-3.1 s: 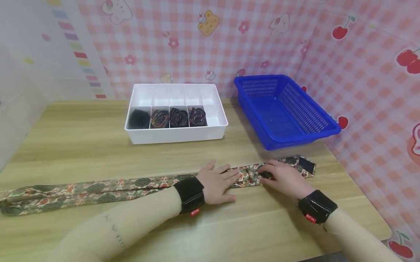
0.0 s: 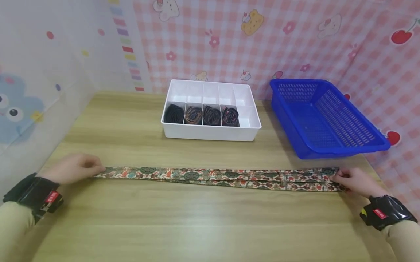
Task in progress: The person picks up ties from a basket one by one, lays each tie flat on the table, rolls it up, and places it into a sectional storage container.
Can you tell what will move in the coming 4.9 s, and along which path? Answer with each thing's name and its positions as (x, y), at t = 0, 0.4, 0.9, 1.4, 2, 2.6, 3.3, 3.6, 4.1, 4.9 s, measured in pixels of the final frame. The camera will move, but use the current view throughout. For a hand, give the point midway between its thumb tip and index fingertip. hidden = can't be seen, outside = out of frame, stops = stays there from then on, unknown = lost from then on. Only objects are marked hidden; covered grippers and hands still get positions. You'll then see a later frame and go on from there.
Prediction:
floral patterned tie: (220, 178) (223, 177) (224, 178) (248, 180) (249, 179) (250, 178) (259, 178) (260, 176) (255, 176) (261, 177)
left hand: (107, 170) (114, 163) (110, 161) (111, 153) (141, 164) (133, 172) (161, 161) (161, 170) (153, 171) (174, 159)
right hand: (328, 179) (327, 176) (289, 176) (168, 175) (145, 162) (151, 170) (158, 164) (173, 168) (167, 166) (176, 162)

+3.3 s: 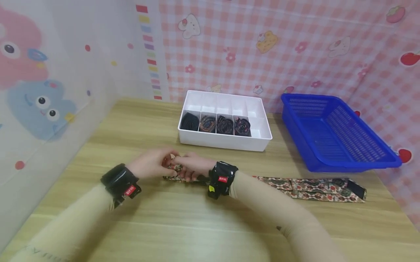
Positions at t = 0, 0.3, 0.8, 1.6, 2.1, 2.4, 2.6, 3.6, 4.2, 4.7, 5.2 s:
floral patterned tie: (269, 185) (270, 184) (265, 183) (271, 184) (274, 183) (273, 184) (272, 184) (291, 184) (269, 180) (268, 181) (276, 181)
left hand: (177, 164) (176, 172) (169, 173) (189, 163) (193, 176) (190, 178) (191, 175) (215, 180) (202, 176) (208, 165) (225, 176)
right hand: (174, 167) (188, 171) (182, 169) (191, 166) (206, 173) (205, 174) (204, 173) (228, 175) (215, 172) (212, 171) (231, 179)

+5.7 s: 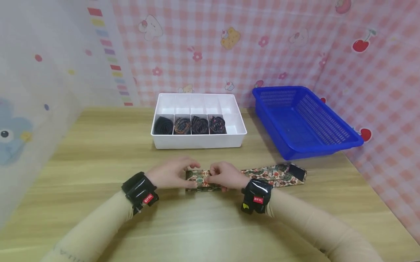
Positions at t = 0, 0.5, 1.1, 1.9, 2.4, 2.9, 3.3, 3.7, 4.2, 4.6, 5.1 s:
floral patterned tie: (251, 175) (248, 175) (200, 181) (217, 181) (201, 179) (193, 175) (214, 173) (223, 173) (199, 173) (192, 172) (217, 169)
left hand: (198, 175) (191, 179) (195, 168) (207, 180) (186, 175) (182, 168) (207, 171) (216, 176) (184, 176) (178, 170) (212, 166)
right hand: (209, 177) (206, 178) (198, 173) (220, 175) (206, 173) (196, 167) (215, 166) (224, 167) (209, 169) (199, 164) (227, 164)

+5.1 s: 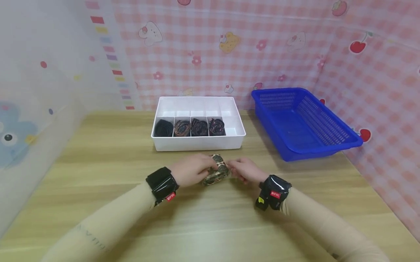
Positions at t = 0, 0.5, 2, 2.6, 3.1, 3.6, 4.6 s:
floral patterned tie: (217, 170) (214, 175) (212, 184) (218, 171) (222, 170) (223, 172) (232, 127)
left hand: (212, 167) (222, 164) (220, 176) (222, 166) (227, 164) (224, 169) (233, 114)
right hand: (226, 166) (224, 168) (233, 161) stops

